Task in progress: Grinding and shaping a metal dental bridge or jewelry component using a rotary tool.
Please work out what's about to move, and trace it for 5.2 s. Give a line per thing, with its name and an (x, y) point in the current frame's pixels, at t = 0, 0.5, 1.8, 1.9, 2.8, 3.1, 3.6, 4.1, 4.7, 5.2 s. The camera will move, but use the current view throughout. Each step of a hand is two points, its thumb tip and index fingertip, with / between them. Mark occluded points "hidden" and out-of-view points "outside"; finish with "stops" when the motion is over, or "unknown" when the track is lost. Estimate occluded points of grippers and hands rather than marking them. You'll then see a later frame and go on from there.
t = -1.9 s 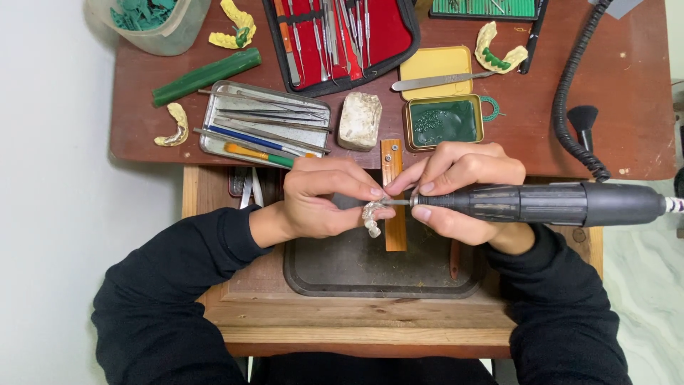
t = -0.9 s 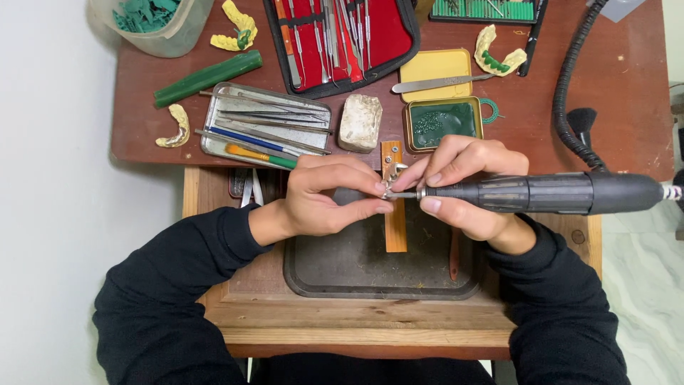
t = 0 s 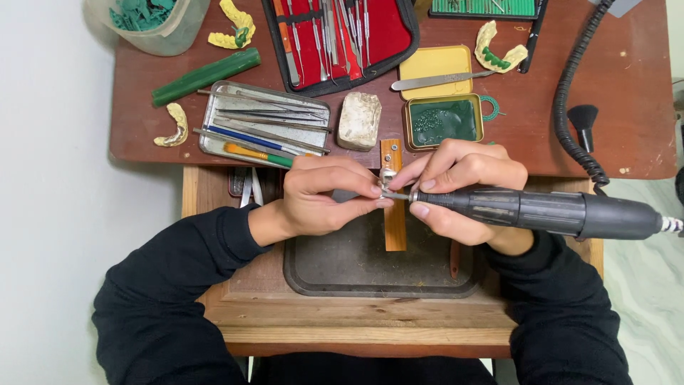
black corded rotary tool: (539, 211) (541, 206) (533, 218) (533, 217) (540, 192) (536, 192) (535, 193) (533, 180) (532, 173) (531, 174)
right hand: (417, 206)/(434, 196) (419, 203)/(435, 195) (414, 204)/(436, 196) (410, 203)/(434, 196) (431, 192)/(451, 177) (421, 195)/(439, 182) (418, 197)/(437, 184) (418, 194)/(436, 181) (414, 193)/(429, 178) (413, 192)/(427, 177)

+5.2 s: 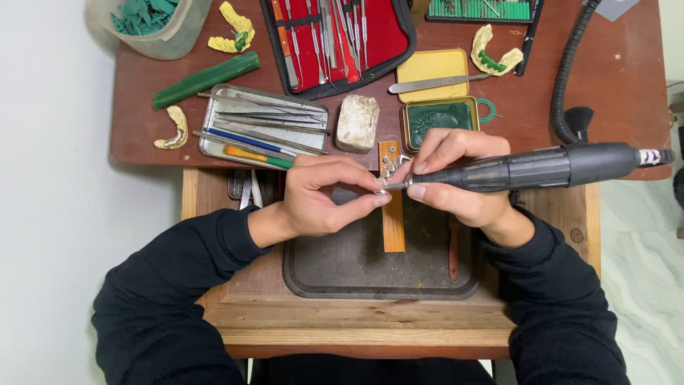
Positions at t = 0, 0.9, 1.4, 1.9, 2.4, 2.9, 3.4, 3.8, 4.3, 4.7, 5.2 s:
silver metal dental bridge: (389, 171) (384, 170) (383, 170) (384, 168) (382, 167) (381, 167) (380, 162) stops
black corded rotary tool: (526, 171) (528, 205) (527, 212) (531, 201) (528, 205) (525, 209) (518, 205) (514, 211) (509, 217) (508, 221) (515, 206)
right hand: (410, 191)/(423, 176) (406, 201)/(422, 189) (406, 202)/(422, 192) (423, 197)/(436, 183) (411, 197)/(427, 186) (411, 198)/(427, 187) (411, 198)/(427, 182) (408, 197)/(425, 183) (405, 196)/(420, 184) (405, 198)/(420, 186) (419, 194)/(434, 178)

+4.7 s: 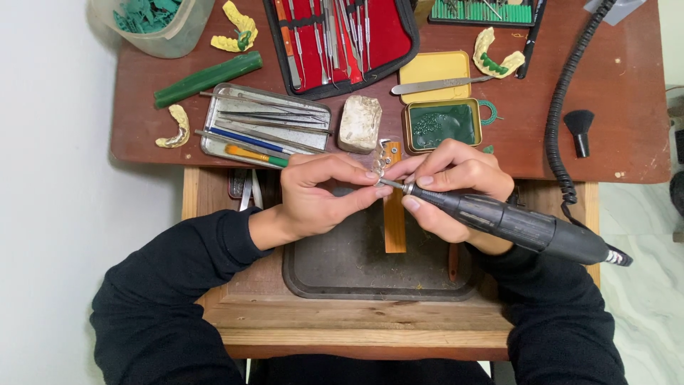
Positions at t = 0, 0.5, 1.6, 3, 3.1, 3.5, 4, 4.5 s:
silver metal dental bridge: (381, 161) (383, 158) (385, 168) (373, 188) (372, 189) (376, 182) (376, 176) (373, 173)
black corded rotary tool: (510, 222) (516, 208) (519, 207) (519, 214) (522, 212) (525, 211) (524, 212) (526, 204)
left hand: (383, 190)/(375, 181) (385, 189)/(375, 180) (384, 191)/(376, 182) (381, 198)/(366, 195) (381, 196)/(365, 193) (381, 194)/(365, 191) stops
right hand: (406, 199)/(421, 187) (420, 195)/(436, 179) (409, 197)/(426, 184) (407, 200)/(424, 188) (411, 198)/(426, 186) (413, 194)/(429, 185) (415, 195)/(431, 185) (427, 193)/(440, 179)

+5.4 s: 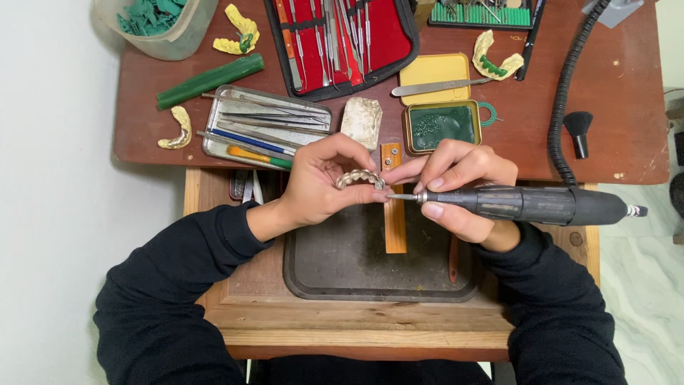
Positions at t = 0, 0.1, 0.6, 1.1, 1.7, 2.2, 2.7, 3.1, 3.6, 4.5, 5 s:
silver metal dental bridge: (360, 175) (362, 179) (359, 194) (358, 199) (358, 201) (356, 206) (356, 207) stops
black corded rotary tool: (524, 204) (528, 198) (529, 204) (519, 220) (505, 229) (508, 229) (509, 225) (509, 224) (507, 227) (509, 234) (503, 238)
left hand: (385, 196)/(372, 164) (388, 197)/(375, 170) (385, 186)/(365, 179) (381, 183)/(367, 188) (376, 185)/(364, 192) (375, 190)/(363, 196) (378, 192)/(365, 200) (377, 195)/(363, 201) (374, 195)/(363, 201) stops
right hand: (427, 205)/(439, 189) (434, 200)/(445, 181) (422, 201)/(437, 185) (404, 199)/(419, 192) (392, 201)/(408, 194) (397, 208)/(411, 199) (402, 209)/(415, 200) (403, 212)/(416, 201) (401, 210)/(414, 201) (400, 217)/(415, 208) (394, 215)/(410, 206)

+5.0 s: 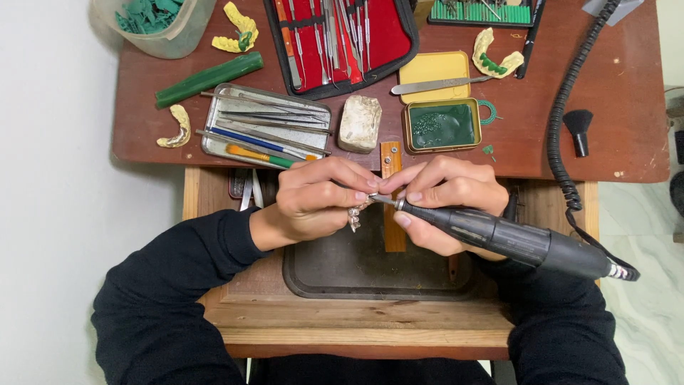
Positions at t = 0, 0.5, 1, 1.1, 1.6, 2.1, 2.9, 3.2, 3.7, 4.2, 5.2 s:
black corded rotary tool: (507, 238) (506, 233) (511, 226) (507, 227) (507, 230) (510, 225) (511, 222) (508, 225) (511, 218) stops
left hand: (371, 196)/(366, 201) (375, 191)/(364, 200) (377, 191)/(364, 201) (375, 191)/(364, 199) (378, 188)/(363, 198) (379, 188)/(365, 198) (379, 186)/(362, 193) (377, 188)/(363, 195) (379, 190)/(364, 196) (382, 190)/(361, 193) (381, 187)/(360, 188)
right hand: (395, 214)/(412, 205) (396, 209)/(410, 199) (399, 208)/(412, 199) (397, 207)/(411, 197) (397, 206)/(410, 196) (396, 206)/(410, 196) (397, 203)/(409, 193) (395, 204)/(409, 194) (398, 204)/(411, 194) (404, 203)/(417, 191) (400, 198)/(415, 188)

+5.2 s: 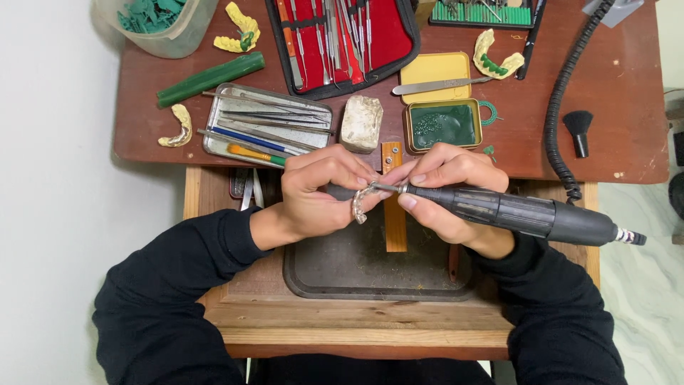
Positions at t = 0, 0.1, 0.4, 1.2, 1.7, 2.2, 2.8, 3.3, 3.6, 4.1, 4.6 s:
black corded rotary tool: (512, 212) (511, 212) (517, 208) (516, 196) (526, 182) (528, 183) (525, 186) (525, 194) (524, 190) (524, 183) (517, 164)
left hand: (381, 187)/(361, 188) (381, 187)/(361, 188) (381, 189)/(365, 192) (383, 186)/(364, 191) (388, 198)/(365, 194) (386, 195)/(367, 198) (382, 194)/(368, 200) (383, 194)/(367, 201) (383, 194)/(367, 201) (385, 194)/(366, 199) (389, 201)/(370, 202)
right hand: (400, 197)/(416, 188) (398, 199)/(413, 189) (401, 198)/(416, 189) (396, 195)/(412, 188) (414, 193)/(425, 180) (414, 197)/(427, 185) (404, 200)/(419, 190) (401, 199)/(417, 193) (400, 200)/(415, 191) (404, 198)/(418, 189) (406, 196)/(417, 185)

